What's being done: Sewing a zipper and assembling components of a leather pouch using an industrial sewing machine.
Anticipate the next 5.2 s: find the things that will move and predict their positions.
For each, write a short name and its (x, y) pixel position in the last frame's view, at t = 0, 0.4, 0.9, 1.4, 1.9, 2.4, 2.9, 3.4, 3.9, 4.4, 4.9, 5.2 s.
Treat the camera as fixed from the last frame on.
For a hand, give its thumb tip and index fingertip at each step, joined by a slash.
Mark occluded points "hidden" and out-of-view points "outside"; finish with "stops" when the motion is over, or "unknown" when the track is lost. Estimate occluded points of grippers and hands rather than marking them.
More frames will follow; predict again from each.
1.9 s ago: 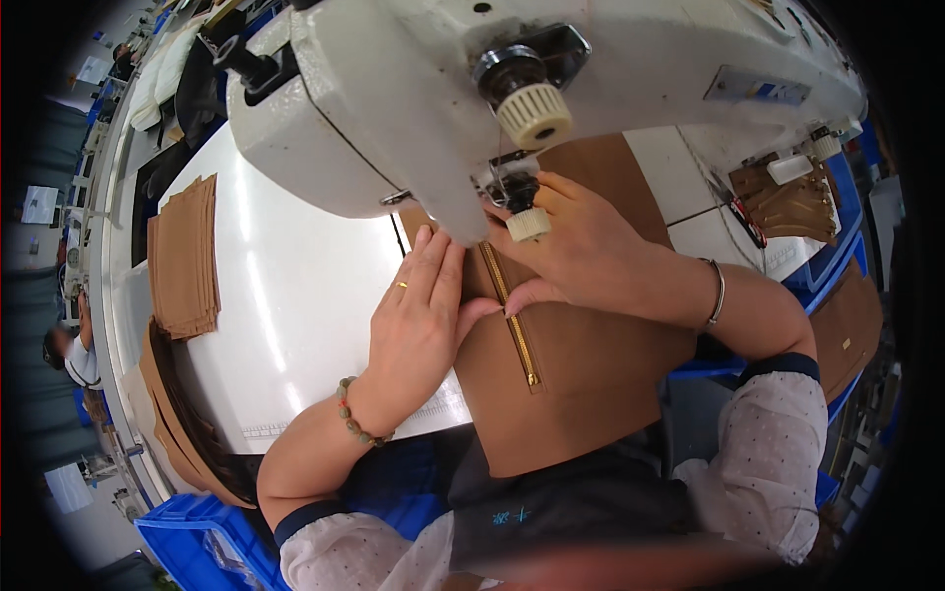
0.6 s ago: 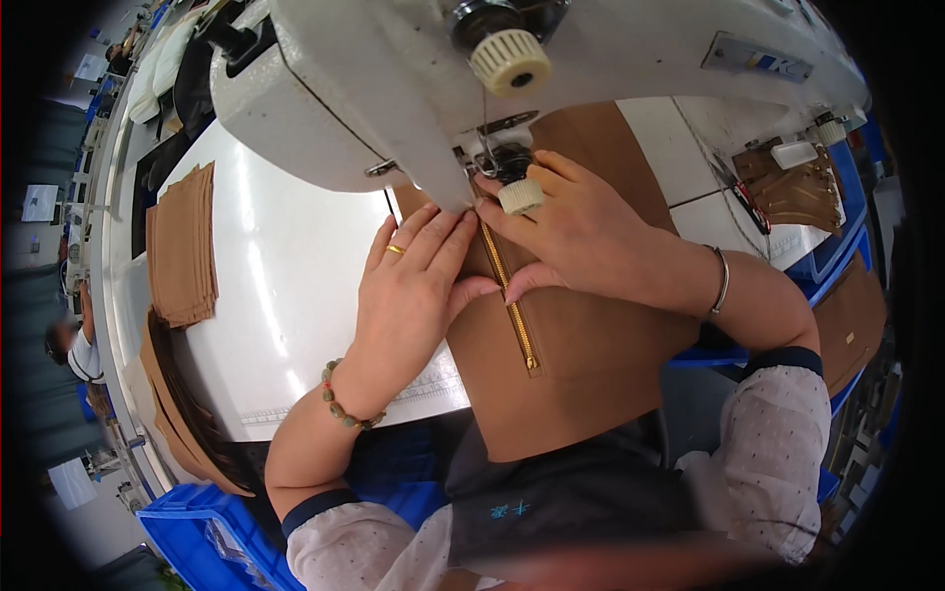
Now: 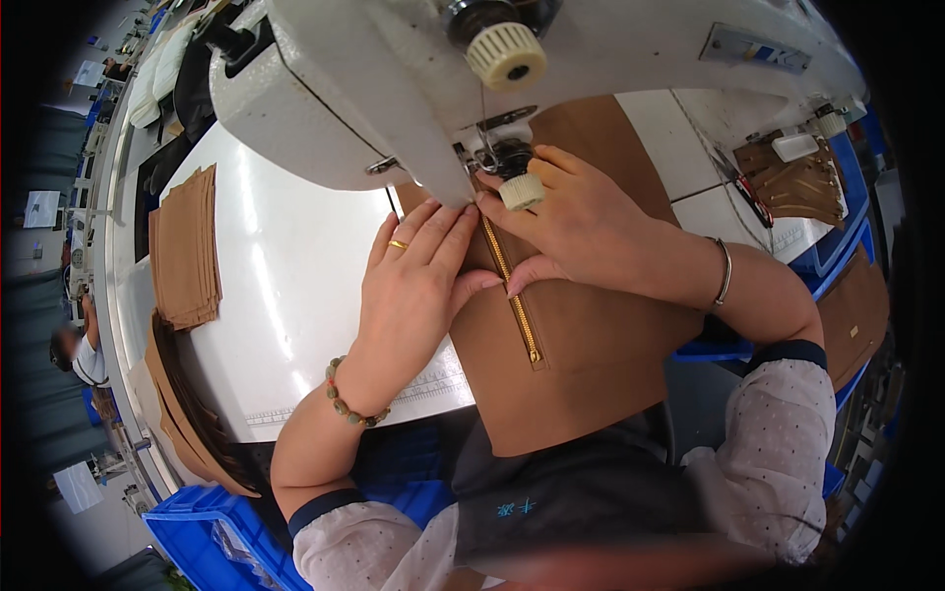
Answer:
large brown leather panel with gold zipper: (558, 295) (555, 294) (555, 292) (560, 265) (554, 270) (553, 267) (552, 263) (557, 271) (595, 241) stops
left hand: (489, 279)/(468, 208) (490, 277)/(470, 204) (489, 273)/(467, 205) (479, 266)/(463, 205) (484, 376)/(482, 362) (502, 367)/(509, 353) (499, 358)/(503, 345) (506, 381)/(516, 356) (544, 359)/(531, 345) (550, 361)/(536, 349) stops
right hand: (516, 287)/(494, 200) (516, 284)/(494, 201) (515, 274)/(506, 197) (562, 414)/(530, 364) (584, 387)/(539, 336) (588, 389)/(540, 336) (600, 374)/(555, 321) (607, 396)/(564, 338) (673, 210)/(650, 183) (664, 187)/(643, 161) (665, 194)/(646, 171) (663, 203)/(646, 181)

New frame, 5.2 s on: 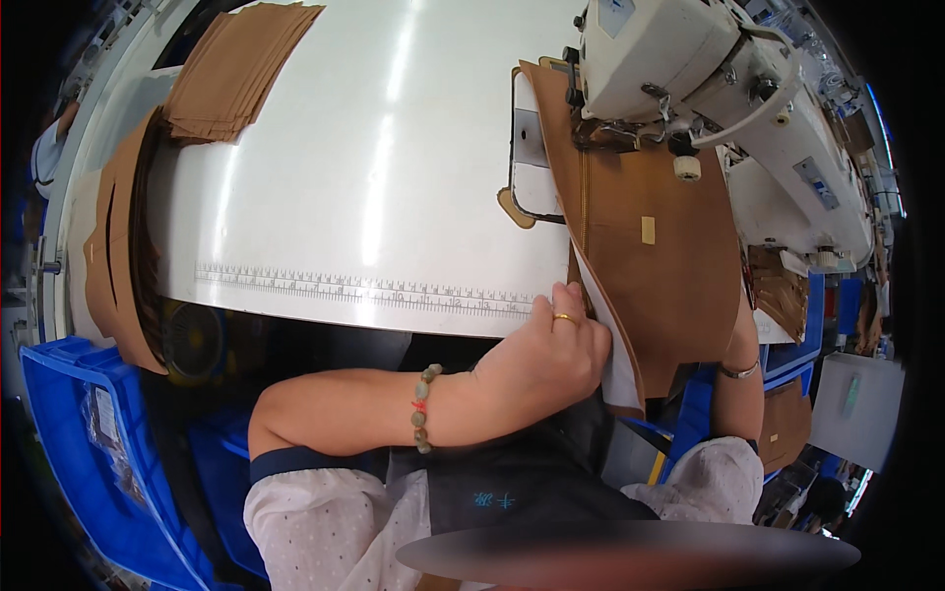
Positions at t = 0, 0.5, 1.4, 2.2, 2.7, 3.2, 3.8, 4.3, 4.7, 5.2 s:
large brown leather panel with gold zipper: (641, 251) (619, 256) (598, 259) (607, 247) (606, 246) (599, 237) (602, 231) (602, 225) (604, 218) (608, 219)
left hand: (570, 335)/(565, 316) (543, 353)/(563, 318) (492, 337)/(510, 309) (547, 316)/(558, 223) (552, 308)/(562, 217) (550, 251)/(555, 168) (554, 238)/(560, 160) (553, 231)/(558, 156) (546, 214)/(555, 164) (483, 211)/(493, 158)
right hand: (688, 254)/(680, 233) (671, 238)/(670, 214) (553, 320)/(560, 239) (563, 318)/(580, 229) (569, 324)/(583, 225) (564, 267)/(577, 180) (570, 261)/(587, 193) (570, 255)/(588, 186) (565, 268)/(583, 193) (552, 335)/(560, 269)

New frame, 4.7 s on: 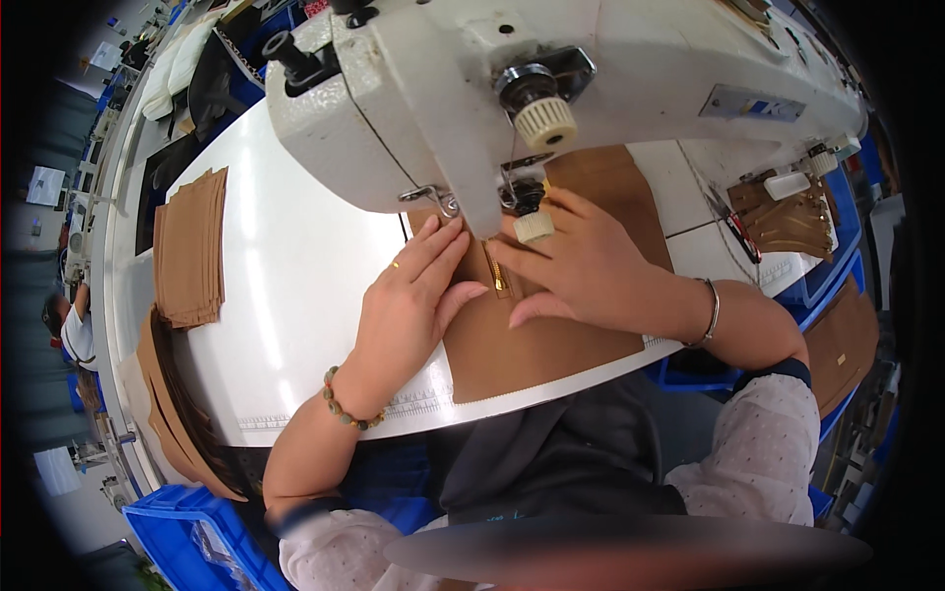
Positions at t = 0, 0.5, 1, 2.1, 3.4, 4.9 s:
large brown leather panel with gold zipper: (537, 259) (540, 258) (537, 236) (536, 247) (541, 252) (516, 232)
left hand: (476, 285)/(461, 233) (406, 320)/(401, 261) (459, 341)/(462, 307) (477, 344)/(478, 332) (504, 365)/(492, 289) (490, 304)/(474, 243)
right hand: (517, 325)/(505, 244) (525, 393)/(504, 336) (552, 315)/(535, 304) (544, 300)/(519, 278) (533, 357)/(514, 304) (514, 296)/(504, 249)

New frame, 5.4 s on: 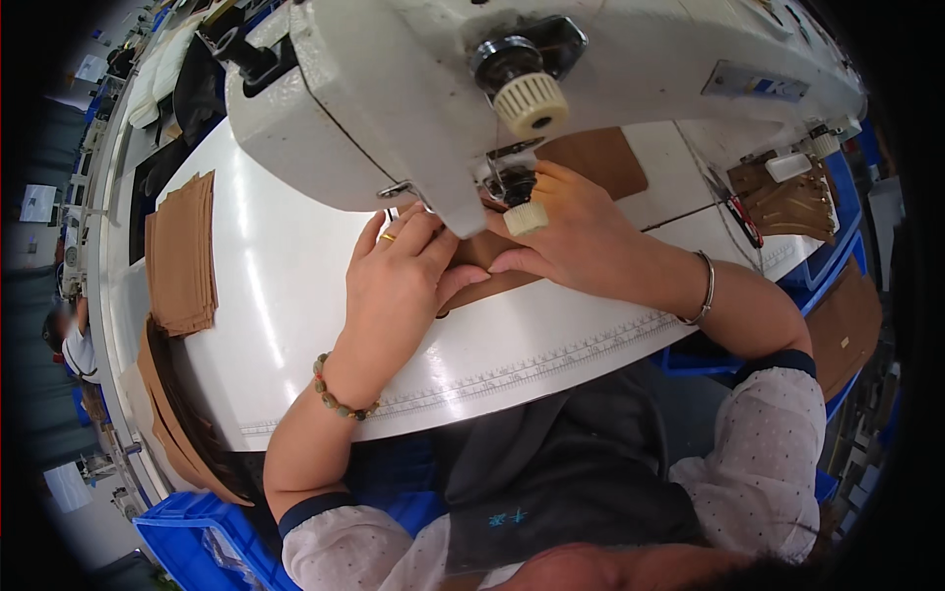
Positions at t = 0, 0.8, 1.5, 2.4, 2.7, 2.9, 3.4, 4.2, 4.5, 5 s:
large brown leather panel with gold zipper: (509, 214) (508, 216) (549, 224) (570, 253) (567, 248) (568, 249) (567, 245) (564, 233) (568, 224) (562, 219)
left hand: (478, 275)/(453, 219) (477, 270)/(454, 220) (474, 267)/(449, 217) (484, 297)/(459, 229) (482, 288)/(455, 218) (484, 286)/(456, 218) (485, 284)/(453, 218) (486, 283)/(453, 216) (483, 279)/(453, 213) (488, 289)/(457, 212)
right hand: (503, 272)/(491, 216) (501, 270)/(506, 231) (538, 253)/(529, 210) (509, 287)/(495, 221) (505, 278)/(491, 214) (507, 277)/(494, 215) (503, 274)/(490, 212) (547, 151)/(566, 130) (849, 144)/(827, 120) unknown

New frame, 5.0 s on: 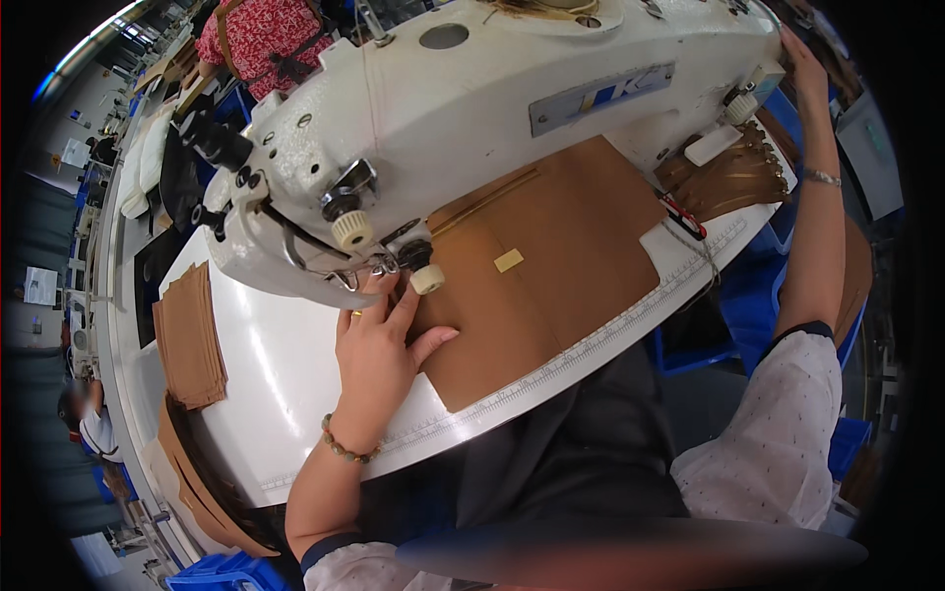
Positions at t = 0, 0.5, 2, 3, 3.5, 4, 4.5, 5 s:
large brown leather panel with gold zipper: (509, 259) (537, 364) (536, 387) (824, 293) stops
red and black thread snips: (682, 217) (682, 217) (480, 296) (599, 218) stops
brown zipper strip: hidden hidden hidden hidden hidden (763, 170) (536, 345) (614, 280)
left hand: (452, 334)/(411, 273) (484, 448)/(451, 388) (467, 446)/(460, 424) (353, 449)/(342, 422) (361, 440)/(351, 417) (403, 421)/(384, 389) (379, 301)/(341, 257) (336, 269)/(321, 241)
right hand: (780, 25)/(774, 20) (778, 19)/(771, 6) (504, 309)/(484, 293) (867, 264)/(872, 263) (733, 152)/(723, 135) (774, 181)/(775, 163) (544, 349)/(522, 336) (628, 244)/(598, 224)

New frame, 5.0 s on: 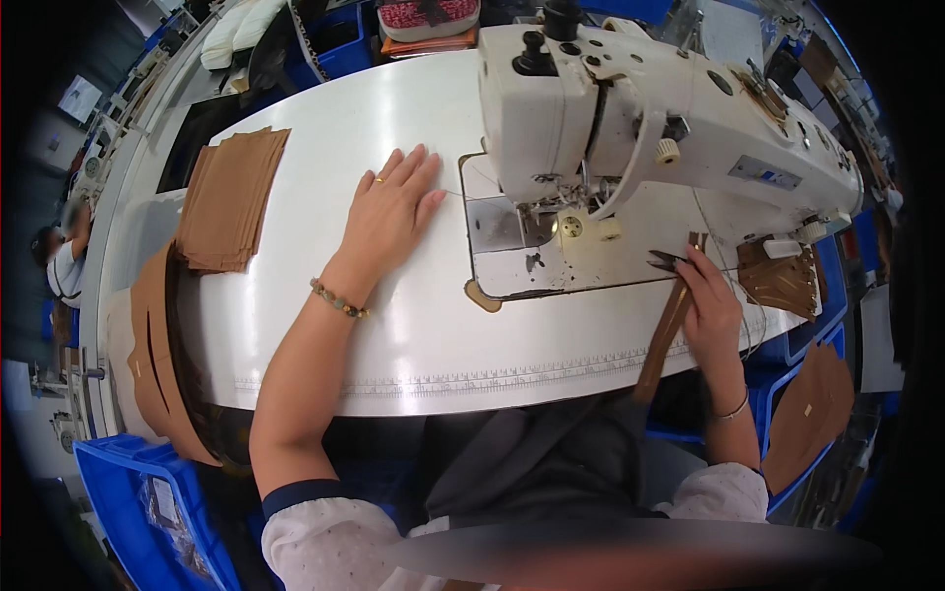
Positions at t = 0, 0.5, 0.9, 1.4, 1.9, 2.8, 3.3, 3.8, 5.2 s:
brown zipper strip: (672, 318) (681, 308) (679, 309) (677, 310) (677, 311) (573, 331) (595, 325) (591, 326) hidden
small brown rectangular fabric piece: (232, 198) (232, 193) (234, 189) (228, 186) (210, 169) (515, 341) (555, 330) (558, 332) (554, 300)
left hand: (435, 196)/(429, 164) (240, 207)/(232, 214) (222, 218)/(219, 221) (219, 223)/(211, 232) (191, 182)/(198, 188) (493, 377)/(493, 380) (501, 306)/(498, 315) (502, 304)/(518, 256) (519, 403)/(529, 384)
right hand: (692, 294)/(680, 266) (708, 279)/(697, 251) (704, 281)/(692, 253) (703, 283)/(687, 255) (700, 281)/(688, 256) (566, 301)/(531, 290) (564, 287)/(541, 262) (558, 281)/(538, 259) (566, 375)/(547, 357)

